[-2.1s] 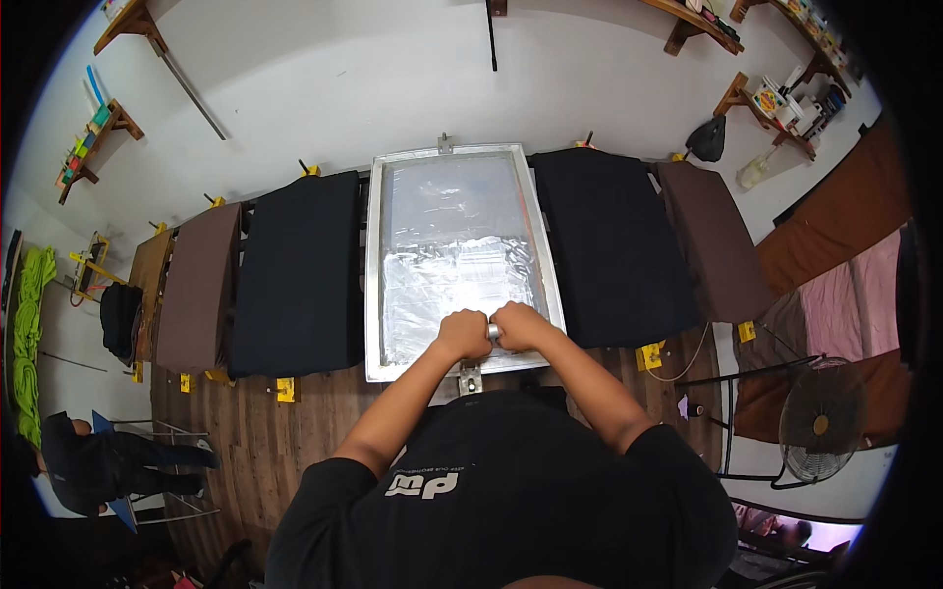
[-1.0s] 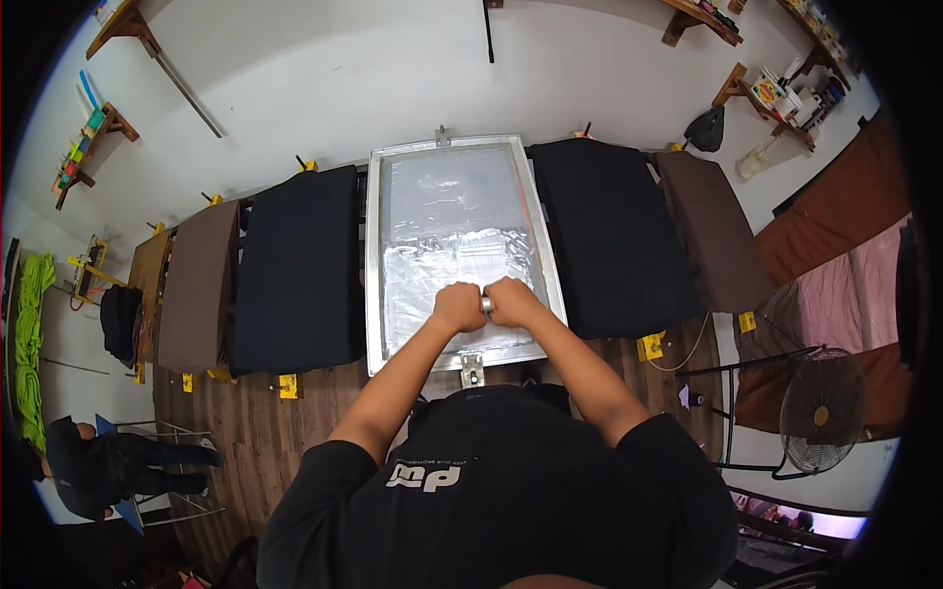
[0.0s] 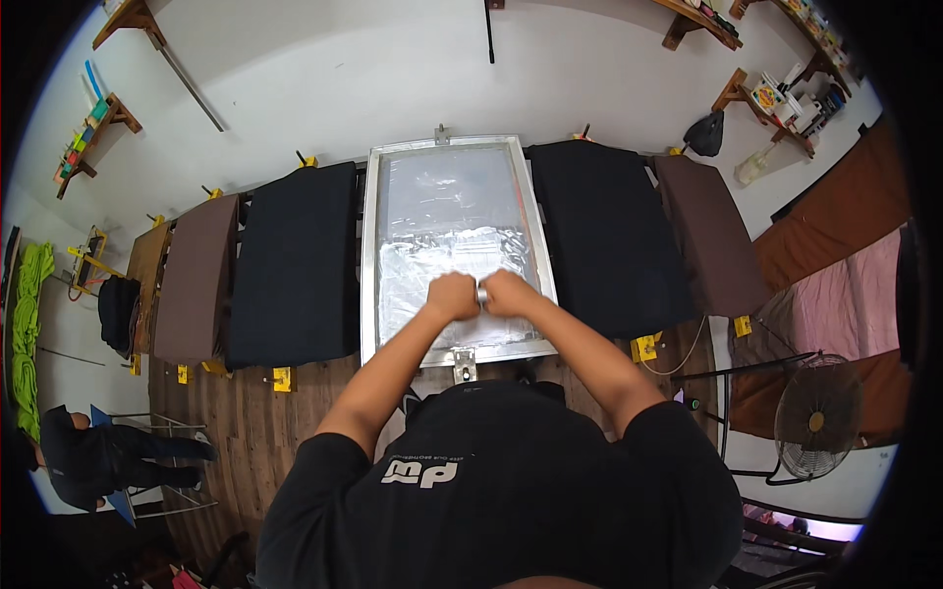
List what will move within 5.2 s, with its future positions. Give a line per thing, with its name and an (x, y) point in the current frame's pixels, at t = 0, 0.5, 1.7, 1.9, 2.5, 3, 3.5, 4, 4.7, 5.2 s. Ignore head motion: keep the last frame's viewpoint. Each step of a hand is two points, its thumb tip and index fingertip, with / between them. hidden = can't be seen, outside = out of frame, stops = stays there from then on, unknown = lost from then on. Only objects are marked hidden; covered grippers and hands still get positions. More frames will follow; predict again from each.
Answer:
aluminum-handled squeegee: (482, 294) (483, 342) (487, 350) stops
left hand: (472, 307)/(466, 299) (481, 349)/(473, 333) (355, 336)/(359, 357) (356, 335)/(358, 358) (357, 337)/(362, 359) (353, 334)/(356, 357) (358, 337)/(364, 358) (363, 340)/(368, 358) (352, 308)/(338, 337) (334, 308)/(337, 325)
right hand: (491, 306)/(490, 301) (493, 344)/(490, 334) (563, 319)/(563, 339) (560, 321)/(560, 339) (563, 319)/(563, 337) (564, 319)/(563, 339) (563, 320)/(562, 339) (558, 324)/(558, 341) (566, 301)/(581, 322) (585, 297)/(585, 320)

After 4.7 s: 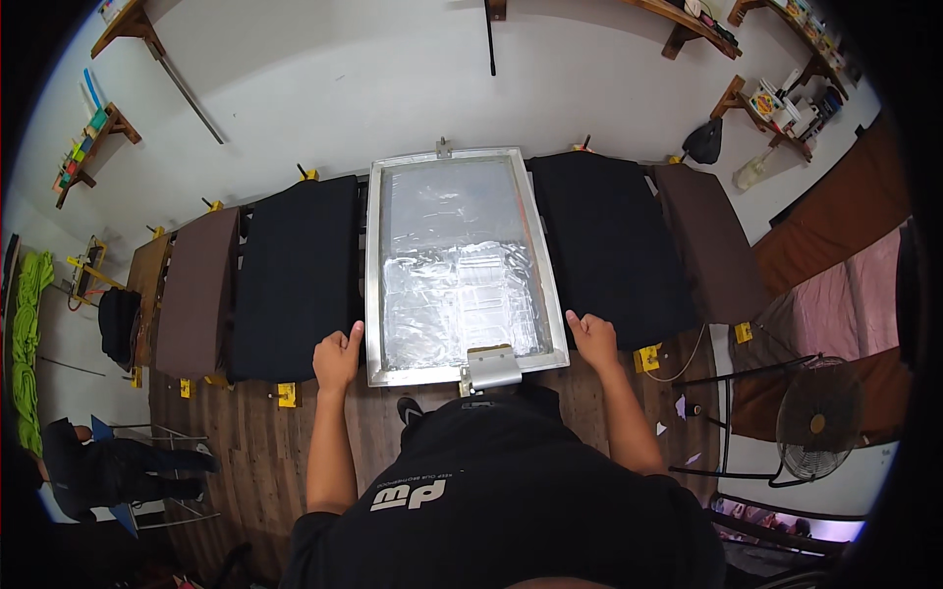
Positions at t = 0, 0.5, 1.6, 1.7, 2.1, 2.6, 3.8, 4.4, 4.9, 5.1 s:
aluminum-handled squeegee: (494, 367) (494, 367) (489, 324) (486, 310) (491, 343) (489, 351) (486, 348) (487, 348) (482, 328) (487, 349)
left hand: (359, 325)/(344, 354) (341, 325)/(343, 342) (481, 336)/(475, 327) (480, 326)/(474, 316) (482, 350)/(476, 344) (480, 357)/(475, 350) (479, 355)/(472, 347) (479, 352)/(472, 346) (476, 336)/(470, 329) (480, 353)/(472, 347)
right hand: (570, 315)/(585, 336) (589, 311)/(589, 334) (490, 338)/(492, 323) (492, 323)/(491, 311) (495, 347)/(497, 337) (495, 355)/(497, 345) (494, 354)/(496, 347) (493, 351)/(493, 343) (492, 335)/(491, 327) (496, 353)/(496, 345)

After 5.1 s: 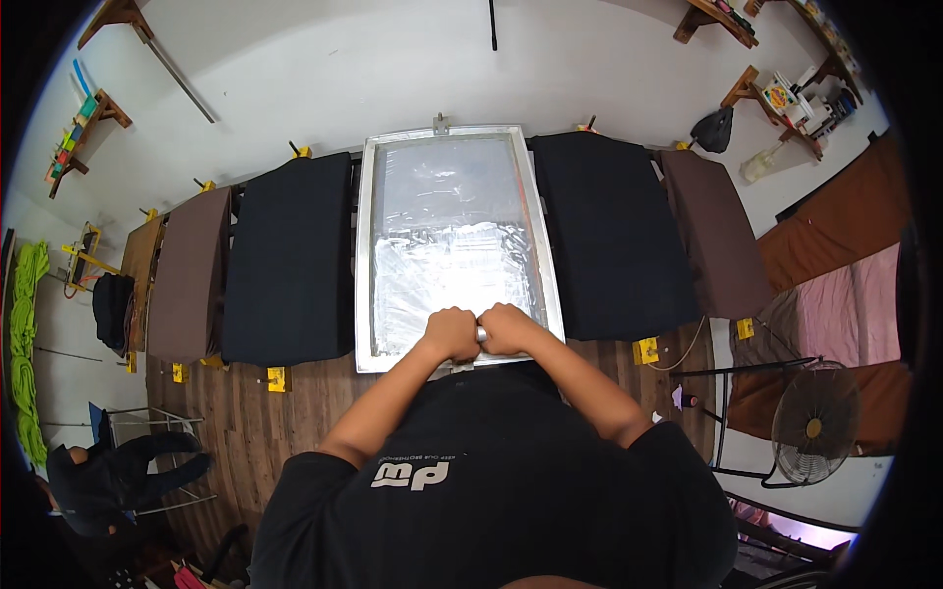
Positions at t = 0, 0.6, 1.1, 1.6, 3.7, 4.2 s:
aluminum-handled squeegee: (480, 334) (483, 333) (477, 316) (475, 296) (478, 311) (479, 298)
left hand: (473, 338)/(465, 331) (475, 339)/(469, 329) (473, 321)/(470, 310) (470, 306)/(470, 297) (469, 322)/(461, 315) (474, 308)/(467, 298)
right hand: (490, 338)/(490, 329) (487, 339)/(488, 328) (485, 322)/(486, 313) (485, 306)/(483, 298) (482, 320)/(481, 309) (482, 309)/(481, 297)

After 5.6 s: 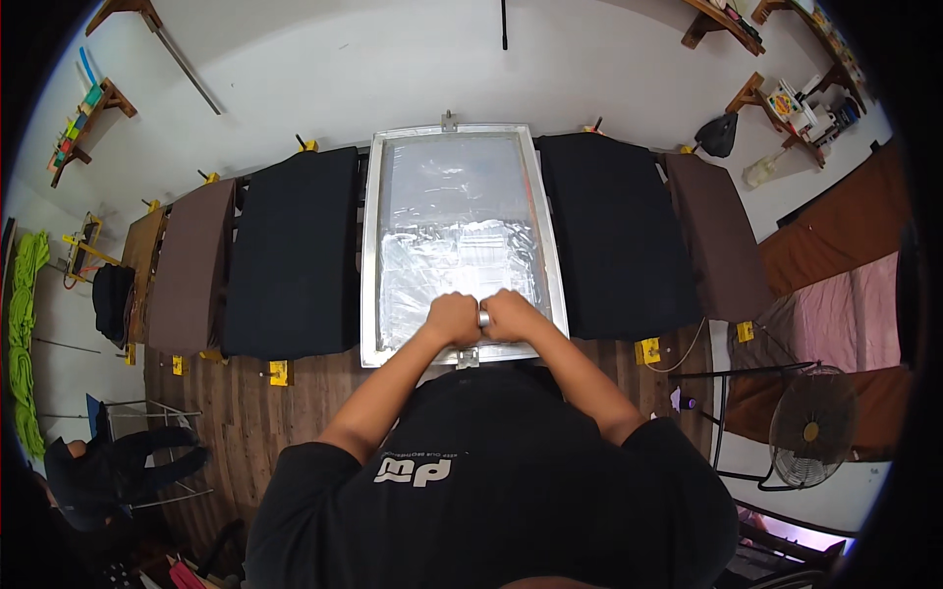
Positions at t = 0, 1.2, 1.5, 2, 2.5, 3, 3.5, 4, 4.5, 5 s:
aluminum-handled squeegee: (483, 317) (481, 290) (484, 337) (484, 336) (483, 294) (488, 333) (488, 340) (484, 295) (490, 348) (489, 363)
left hand: (473, 328)/(466, 322) (472, 302)/(465, 295) (476, 345)/(466, 337) (477, 335)/(473, 326) (472, 303)/(466, 295) (477, 341)/(470, 334) (480, 343)/(473, 334) (474, 306)/(467, 298) (479, 353)/(475, 342) (478, 368)/(476, 350)
right hand: (489, 329)/(488, 318) (485, 302)/(489, 294) (488, 346)/(488, 335) (489, 336)/(488, 324) (486, 300)/(485, 288) (491, 342)/(492, 330) (493, 344)/(489, 331) (489, 306)/(488, 295) (493, 355)/(490, 338) (493, 366)/(490, 348)

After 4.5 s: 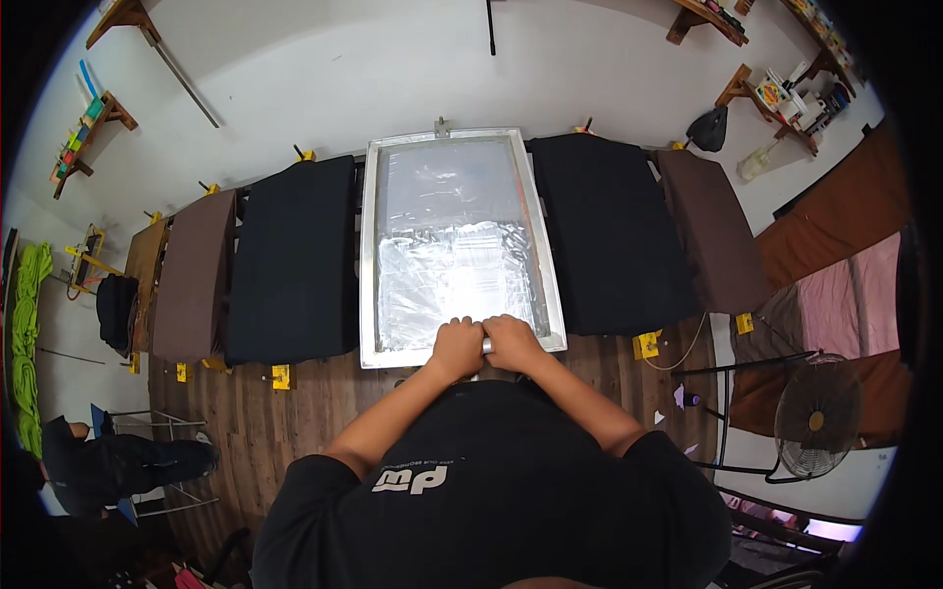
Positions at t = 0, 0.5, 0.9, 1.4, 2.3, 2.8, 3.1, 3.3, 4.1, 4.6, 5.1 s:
aluminum-handled squeegee: (486, 345) (486, 359) (481, 296) (482, 330) (486, 349) (486, 349) (486, 349) (486, 349) (486, 349) (479, 327) (543, 305)
left hand: (477, 351)/(473, 340) (476, 366)/(474, 348) (472, 305)/(467, 298) (469, 339)/(465, 330) (362, 331)/(361, 351) (350, 326)/(349, 351) (359, 333)/(361, 354) (361, 334)/(365, 356) (398, 333)/(380, 320) (477, 339)/(471, 313) (372, 321)/(350, 317)
right hand: (490, 353)/(488, 337) (491, 363)/(488, 345) (486, 303)/(484, 292) (492, 334)/(490, 327) (560, 313)/(562, 330) (572, 306)/(574, 326) (564, 313)/(567, 330) (563, 316)/(567, 331) (531, 353)/(532, 324) (486, 333)/(489, 319) (541, 303)/(543, 305)

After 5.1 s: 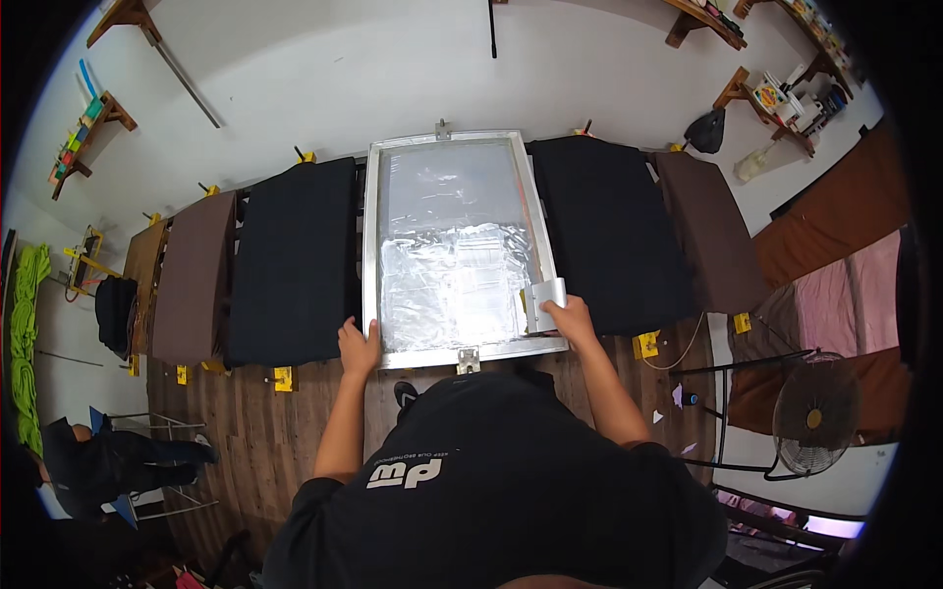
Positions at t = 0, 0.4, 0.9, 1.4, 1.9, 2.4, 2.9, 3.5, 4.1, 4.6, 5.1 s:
aluminum-handled squeegee: (545, 305) (531, 305) (497, 281) (475, 298) (483, 280) (481, 273) (478, 264) (481, 297) (488, 298) (485, 305) (490, 315)
left hand: (375, 322)/(352, 317) (372, 324)/(368, 327) (374, 323)/(372, 333) (376, 325)/(369, 332) (450, 292)/(433, 252) (473, 284)/(467, 275) (475, 282)/(456, 239) (471, 301)/(469, 291) (477, 305)/(473, 300) (473, 314)/(466, 309) (476, 324)/(472, 316)
right hand: (544, 303)/(545, 305) (531, 305)/(536, 307) (498, 285)/(508, 281) (483, 300)/(486, 293) (491, 287)/(492, 272) (485, 285)/(485, 273) (478, 279)/(478, 257) (487, 301)/(487, 295) (497, 302)/(495, 296) (494, 313)/(494, 308) (497, 324)/(497, 313)

